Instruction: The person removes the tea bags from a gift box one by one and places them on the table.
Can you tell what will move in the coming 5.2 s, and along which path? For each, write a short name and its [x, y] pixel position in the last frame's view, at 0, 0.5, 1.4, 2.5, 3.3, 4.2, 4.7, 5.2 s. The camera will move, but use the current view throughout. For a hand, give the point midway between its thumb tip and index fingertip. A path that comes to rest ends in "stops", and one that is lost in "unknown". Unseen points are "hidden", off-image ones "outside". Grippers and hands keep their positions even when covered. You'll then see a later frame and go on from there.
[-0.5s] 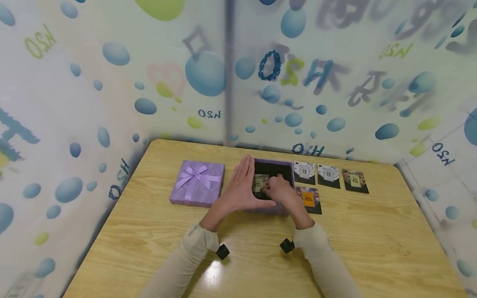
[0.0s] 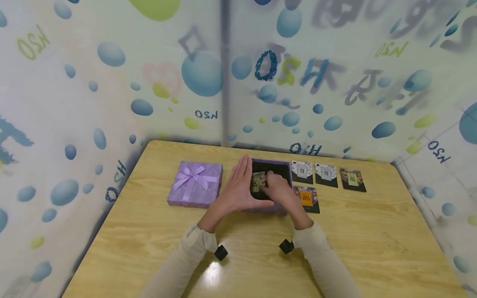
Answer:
tea bag with yellow-green label: [259, 182] [259, 184] [258, 185] [258, 184] [258, 182] [263, 183] [270, 178] [281, 180]
right hand: [259, 184] [260, 180] [257, 183] [256, 180] [253, 182] [266, 179] [275, 174] [285, 177]

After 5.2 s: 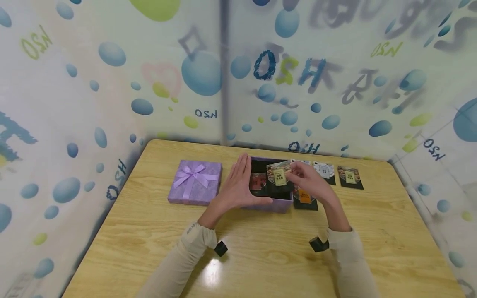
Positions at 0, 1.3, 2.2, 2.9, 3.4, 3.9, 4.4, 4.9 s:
tea bag with yellow-green label: [279, 177] [294, 175] [303, 176] [324, 182] [332, 192] [333, 199] stops
right hand: [284, 175] [301, 173] [312, 175] [328, 179] [336, 188] [338, 196] [336, 197] [336, 191]

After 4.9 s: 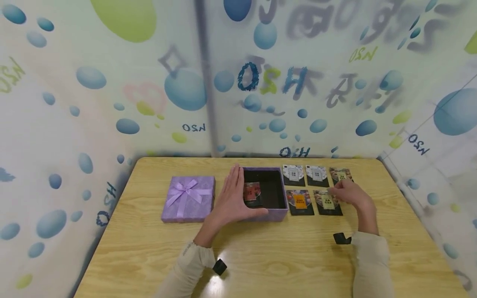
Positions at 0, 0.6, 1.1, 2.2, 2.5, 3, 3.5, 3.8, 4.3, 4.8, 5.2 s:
tea bag with red label: [253, 193] [253, 193] [253, 193] [251, 190] [251, 189] [250, 186] [250, 184] [250, 184] [249, 186] [249, 187] [253, 184]
right hand: [330, 193] [291, 177] [255, 180] [252, 190] [252, 190] [252, 187] [251, 184] [250, 183] [247, 184] [250, 185] [256, 182]

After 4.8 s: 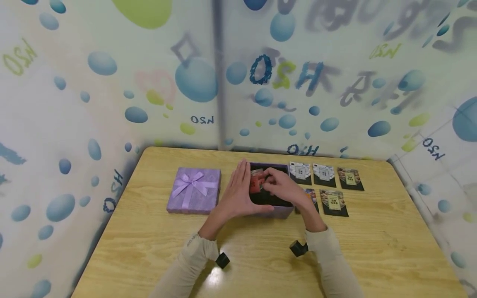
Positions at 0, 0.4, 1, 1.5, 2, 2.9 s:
tea bag with red label: [256, 183] [260, 181] [270, 177] [287, 170] [296, 180] [353, 184]
right hand: [257, 181] [264, 179] [275, 174] [293, 169] [302, 178] [358, 184]

